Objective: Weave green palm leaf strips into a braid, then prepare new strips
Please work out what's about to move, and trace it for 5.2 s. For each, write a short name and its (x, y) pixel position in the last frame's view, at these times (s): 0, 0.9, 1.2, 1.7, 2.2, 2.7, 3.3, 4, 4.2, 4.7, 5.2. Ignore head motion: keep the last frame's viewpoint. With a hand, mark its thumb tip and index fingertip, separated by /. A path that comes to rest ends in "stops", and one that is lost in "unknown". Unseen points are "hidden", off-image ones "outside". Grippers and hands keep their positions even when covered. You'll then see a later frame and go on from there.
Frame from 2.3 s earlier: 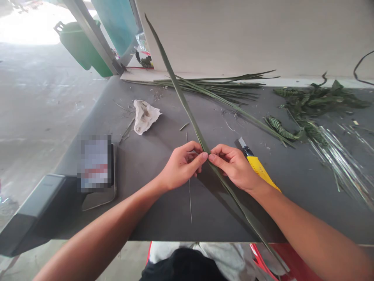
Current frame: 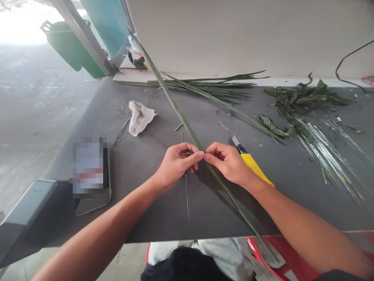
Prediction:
left hand: (209, 155)/(198, 157) (203, 150)/(194, 151) (204, 151)/(196, 153) (203, 150)/(196, 154) (203, 151)/(196, 155) (205, 156)/(198, 157) (205, 159)/(199, 156) (205, 153)/(199, 153) (204, 151)/(198, 154) (200, 152)/(198, 156) (206, 158)/(201, 158)
right hand: (199, 158)/(207, 160) (200, 155)/(199, 160) (200, 156)/(203, 162) (200, 159)/(205, 161) (201, 158)/(206, 161) (201, 159)/(207, 161) (203, 159)/(210, 163) (199, 160)/(208, 164) (199, 160)/(209, 165) (200, 159)/(206, 162) (203, 157)/(209, 162)

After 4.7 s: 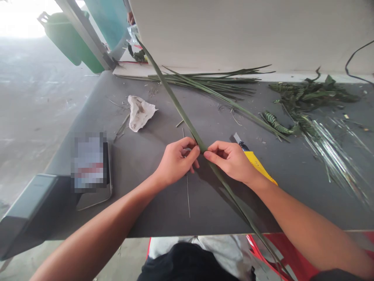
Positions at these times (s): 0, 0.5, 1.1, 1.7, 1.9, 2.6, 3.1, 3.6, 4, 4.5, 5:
long green palm leaf: (203, 149) (205, 150) (205, 151) (205, 150) (205, 151) (203, 152) (202, 153) (200, 153) (198, 154) (197, 156) (197, 158)
left hand: (202, 148)/(200, 153) (208, 155)/(202, 155) (210, 149)/(199, 151) (207, 151)/(199, 157) (207, 152)/(200, 158) (200, 146)/(198, 146) (198, 143)/(193, 146) (188, 137)/(185, 138) (182, 132)/(180, 134) (175, 127)/(171, 131) (175, 125)/(168, 117)
right hand: (201, 156)/(207, 160) (205, 154)/(210, 159) (205, 155)/(211, 160) (203, 156)/(209, 160) (202, 159)/(208, 160) (201, 159)/(209, 161) (200, 160)/(209, 162) (200, 160)/(208, 164) (200, 162)/(207, 166) stops

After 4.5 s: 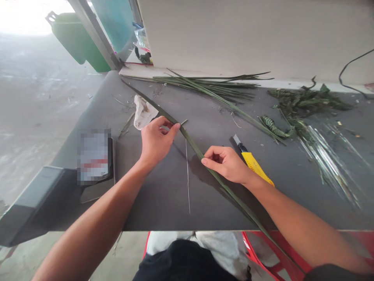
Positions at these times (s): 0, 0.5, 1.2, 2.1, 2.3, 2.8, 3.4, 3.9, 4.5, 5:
long green palm leaf: (199, 155) (199, 156) (197, 154) (196, 128) (199, 124) (193, 135) (190, 149) (193, 149) (186, 148) (190, 152)
left hand: (179, 126)/(175, 130) (179, 124)/(173, 116) (176, 120)/(170, 116) (166, 110)/(163, 117) (172, 114)/(169, 120) (194, 130)/(191, 135) (207, 144)/(204, 160) (206, 146)/(201, 161) (203, 143)/(199, 159) (207, 146)/(201, 162)
right hand: (201, 161)/(208, 165) (201, 163)/(208, 167) (201, 162)/(203, 165) (219, 158)/(207, 158) (214, 152)/(207, 145) (224, 131)/(219, 144) (215, 142)/(211, 155) (209, 147)/(211, 159) (217, 142)/(213, 156) (210, 148)/(212, 162)

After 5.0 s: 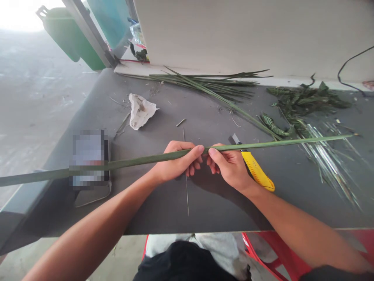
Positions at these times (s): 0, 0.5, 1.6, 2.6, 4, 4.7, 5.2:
long green palm leaf: (187, 153) (184, 155) (176, 157) (169, 159) (165, 171) (162, 165) (164, 170)
right hand: (208, 149)/(210, 163) (208, 149)/(210, 166) (210, 147)/(211, 161) (211, 144)/(210, 156) (215, 141)/(218, 148) (214, 141)/(216, 146) (213, 143)/(222, 149)

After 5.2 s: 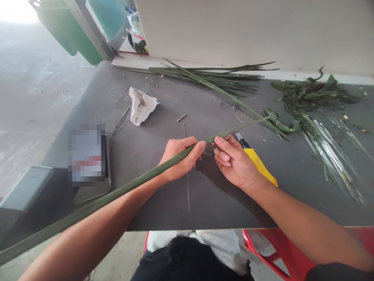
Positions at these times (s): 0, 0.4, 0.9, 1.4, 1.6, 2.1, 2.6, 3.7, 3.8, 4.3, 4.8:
long green palm leaf: (164, 167) (164, 170) (163, 164) (165, 152) (167, 154) (175, 153) (178, 154) (182, 142) (183, 142) (198, 141) (198, 139)
left hand: (206, 143)/(201, 156) (207, 145)/(204, 160) (209, 144)/(206, 159) (208, 142)/(201, 160) (210, 143)/(203, 160) (207, 145)/(203, 160) (208, 146)/(203, 161) (203, 134)/(199, 150) (205, 136)/(200, 152) (200, 131)/(198, 141) (189, 122)/(187, 128)
right hand: (215, 139)/(224, 145) (211, 144)/(219, 149) (212, 144)/(217, 152) (215, 140)/(210, 152) (214, 143)/(211, 156) (211, 145)/(211, 160) (215, 145)/(206, 147) (222, 138)/(210, 135) (218, 139)/(212, 134) (221, 139)/(216, 133) (221, 140)/(216, 136)

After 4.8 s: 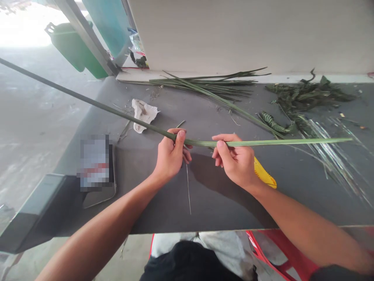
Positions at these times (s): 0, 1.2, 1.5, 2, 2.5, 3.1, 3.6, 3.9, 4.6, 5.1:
long green palm leaf: (196, 143) (191, 154) (192, 153) (194, 153) (194, 155) (198, 177) (193, 173) (196, 171) (200, 162) (201, 168)
left hand: (187, 128)/(185, 133) (187, 134)/(197, 139) (191, 134)/(196, 140) (180, 126)/(183, 127) (182, 128)/(186, 128) (207, 162)/(204, 173) (205, 154)/(205, 162) (202, 153)/(199, 166) (202, 152)/(204, 148) (205, 151)/(205, 156)
right hand: (217, 143)/(212, 140) (202, 166)/(196, 160) (204, 165)/(199, 163) (214, 159)/(213, 156) (220, 151)/(219, 152) (209, 150)/(217, 150) (208, 148)/(212, 149) (206, 153)/(211, 151) (207, 151)/(215, 149) (206, 153)/(216, 142)

